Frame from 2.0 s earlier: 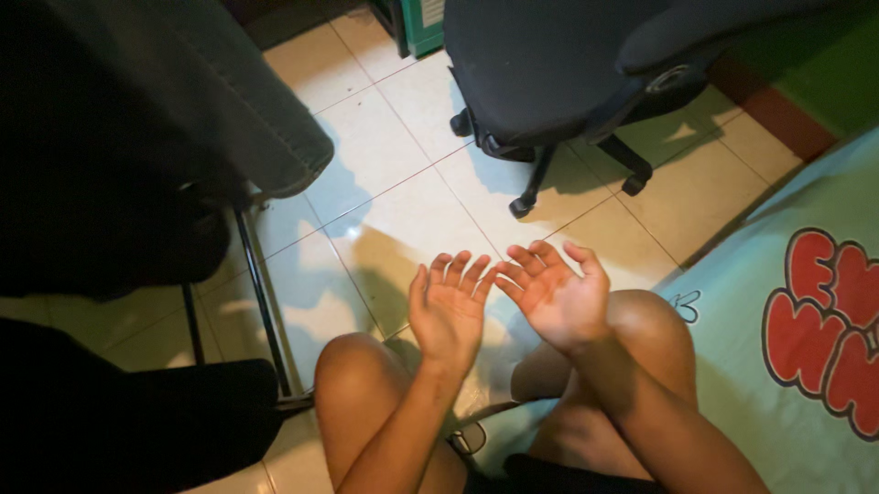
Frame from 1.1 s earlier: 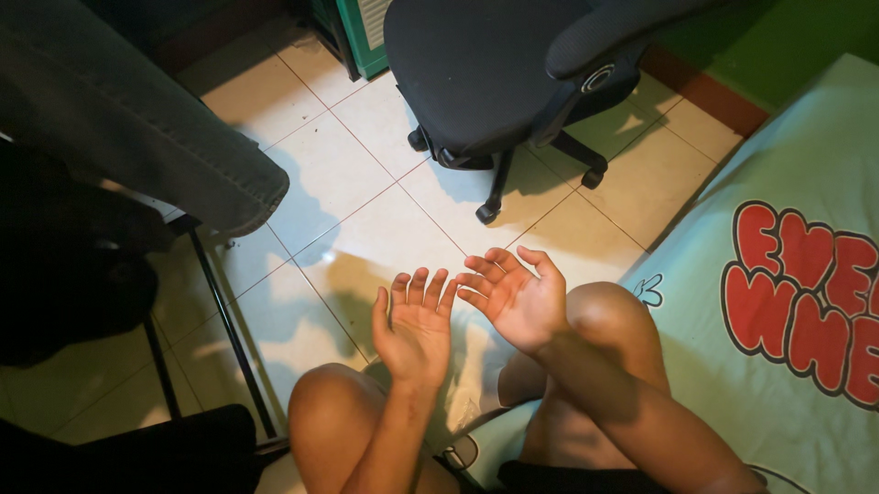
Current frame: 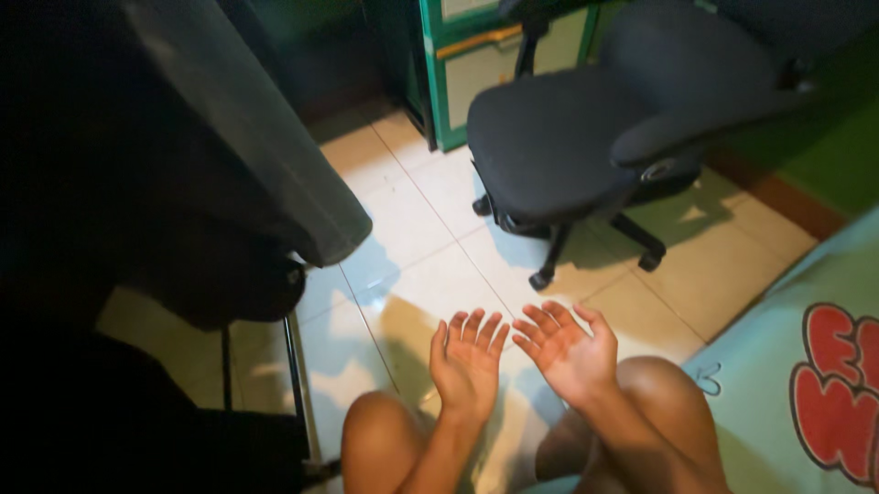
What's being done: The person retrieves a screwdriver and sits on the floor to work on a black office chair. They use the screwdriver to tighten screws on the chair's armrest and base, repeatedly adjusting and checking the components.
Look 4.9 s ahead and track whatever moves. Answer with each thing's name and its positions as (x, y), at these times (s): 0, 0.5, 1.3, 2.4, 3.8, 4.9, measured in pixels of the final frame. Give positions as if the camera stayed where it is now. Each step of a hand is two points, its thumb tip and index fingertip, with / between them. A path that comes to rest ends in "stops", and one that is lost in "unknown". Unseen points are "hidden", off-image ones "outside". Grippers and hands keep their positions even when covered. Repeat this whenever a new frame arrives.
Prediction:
left hand: (441, 323)/(461, 318) (439, 326)/(459, 321) (447, 339)/(469, 330) outside outside outside
right hand: (577, 307)/(548, 304) (576, 307)/(547, 305) (577, 314)/(545, 309) outside outside outside

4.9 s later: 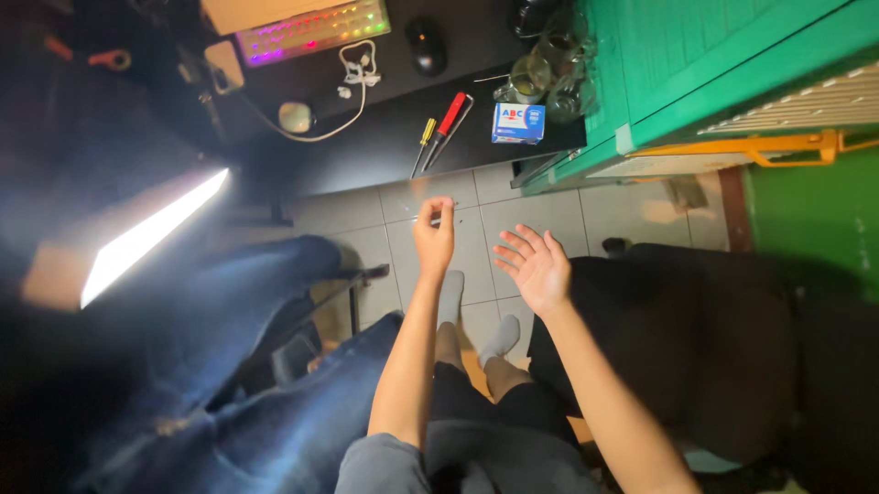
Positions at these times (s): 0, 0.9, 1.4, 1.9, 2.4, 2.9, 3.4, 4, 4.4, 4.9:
yellow-handled screwdriver: (424, 143) (424, 143) (425, 157) (485, 196) (510, 226) (525, 237) (524, 243) (525, 272) (615, 399) outside
L-shaped hex key: (452, 132) (452, 132) (452, 132) (452, 132) (452, 132) (452, 132) (499, 139) (479, 158) (588, 375) outside
left hand: (449, 201)/(451, 202) (428, 176)/(421, 166) (416, 182)/(413, 182) (459, 214)/(457, 213) (492, 212)/(485, 208) (490, 155)/(483, 142) (485, 155)/(480, 154) (469, 183)/(468, 182) (584, 389)/(585, 386) outside
right hand: (548, 234)/(516, 227) (522, 242)/(494, 232) (523, 234)/(494, 226) (492, 240)/(504, 210) (514, 232)/(512, 225) (528, 248)/(529, 240) (525, 255)/(524, 246) (525, 281)/(520, 275) (597, 400)/(590, 382) outside

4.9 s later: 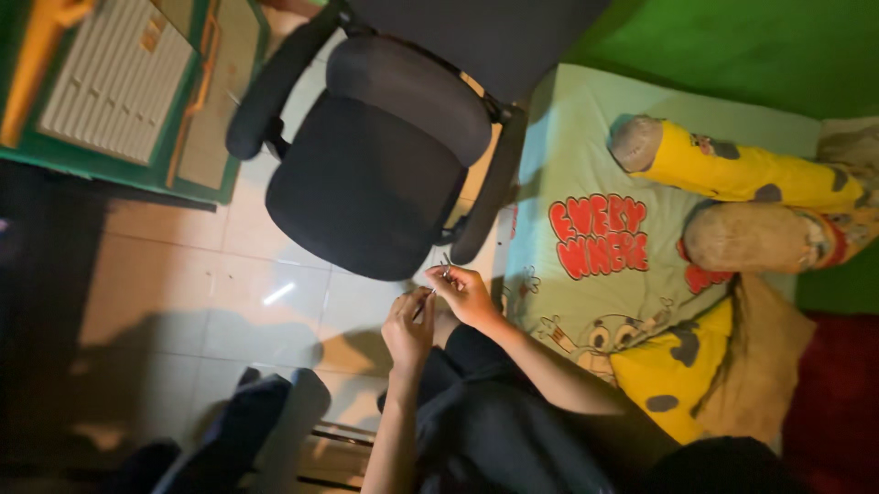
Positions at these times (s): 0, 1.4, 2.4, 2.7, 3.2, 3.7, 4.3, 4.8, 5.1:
yellow-handled screwdriver: (448, 268) (550, 140) (516, 162) (513, 183) (510, 209) (508, 229) (488, 240) (473, 247) (473, 248)
L-shaped hex key: (431, 288) (594, 191) (550, 201) (552, 199) (546, 198) (505, 236) (490, 248) stops
black office chair: (378, 172) (408, 163) (417, 192) (423, 205) (434, 211) (440, 218) (438, 227) stops
left hand: (431, 296)/(427, 293) (519, 189)/(488, 184) (510, 215)/(483, 218) (512, 213)/(486, 221) (515, 215)/(488, 222) (503, 223)/(481, 229) (497, 263)/(491, 270) (476, 268)/(475, 272) (487, 269)/(482, 268)
right hand: (433, 278)/(428, 277) (543, 141)/(533, 152) (504, 172)/(500, 182) (505, 176)/(500, 185) (504, 184)/(502, 194) (481, 233)/(481, 236) (475, 248)/(480, 247) stops

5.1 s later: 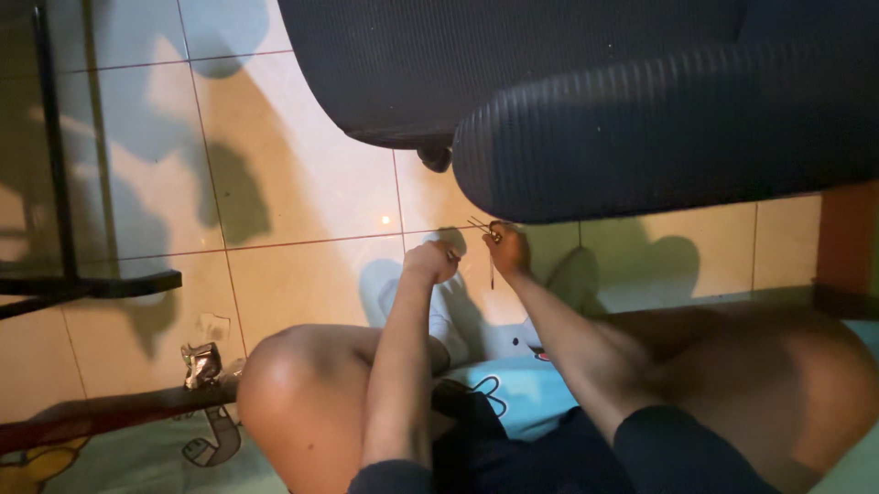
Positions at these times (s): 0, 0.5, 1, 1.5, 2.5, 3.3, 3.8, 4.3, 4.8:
yellow-handled screwdriver: (486, 231) (487, 222) (546, 223) (557, 239) (560, 197) (543, 201) (526, 209) (549, 216) (545, 202)
left hand: (455, 261)/(455, 254) (469, 203)/(466, 194) (469, 178)/(477, 161) (477, 172)/(489, 166) (491, 181)/(515, 168) (503, 195)/(492, 171) (493, 183)/(485, 168) (495, 181)/(485, 169) (498, 175)/(489, 164)
right hand: (484, 236)/(491, 232) (476, 236)/(486, 237) (549, 235)/(546, 229) (559, 245)/(553, 222) (562, 203)/(541, 189) (551, 223)/(547, 219) (528, 214)/(510, 202) (554, 232)/(544, 226) (553, 224)/(546, 217)

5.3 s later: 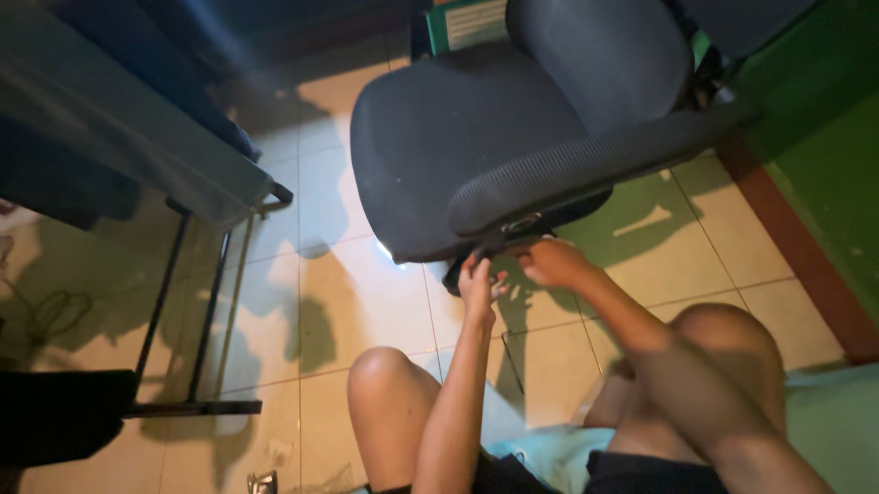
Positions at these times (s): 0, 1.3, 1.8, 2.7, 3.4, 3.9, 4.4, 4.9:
yellow-handled screwdriver: (519, 251) (524, 259) (518, 266) (521, 295) (504, 340) (489, 357) (498, 368) (488, 359)
small round black cap: hidden (492, 257) (500, 263) (501, 293) (471, 340) stops
left hand: (487, 260)/(480, 253) (492, 261)/(488, 251) (499, 273)/(494, 258) (499, 292)/(500, 286) (466, 338)/(465, 338) (468, 343)/(465, 343) (482, 315)/(479, 318) (459, 333)/(459, 331)
right hand: (527, 262)/(511, 253) (529, 262)/(522, 259) (508, 273)/(510, 266) (524, 293)/(520, 294) (496, 331)/(500, 331) (483, 344)/(488, 348) (509, 339)/(517, 335) (480, 356)/(493, 351)

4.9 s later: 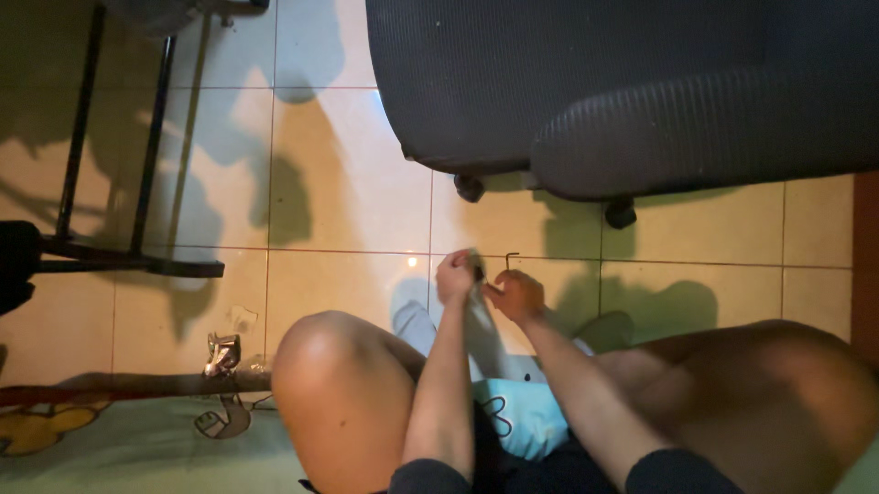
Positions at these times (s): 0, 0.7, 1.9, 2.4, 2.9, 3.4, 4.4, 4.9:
yellow-handled screwdriver: (490, 288) (566, 220) outside (842, 315) (775, 311) (762, 287) (767, 279) (798, 310)
black office chair: (570, 62) (570, 62) (661, 17) (674, 25) outside outside stops
left hand: (463, 255)/(463, 251) (530, 207)/(531, 195) (687, 142)/(692, 114) (740, 244)/(735, 222) (721, 245)/(718, 209) (721, 243)/(724, 209) (723, 253)/(716, 237) (744, 258)/(736, 238)
right hand: (485, 287)/(500, 284) (570, 222)/(569, 224) outside (867, 356)/(867, 313) (782, 357)/(790, 305) (762, 333)/(771, 290) (792, 308)/(771, 285) (818, 357)/(820, 315)

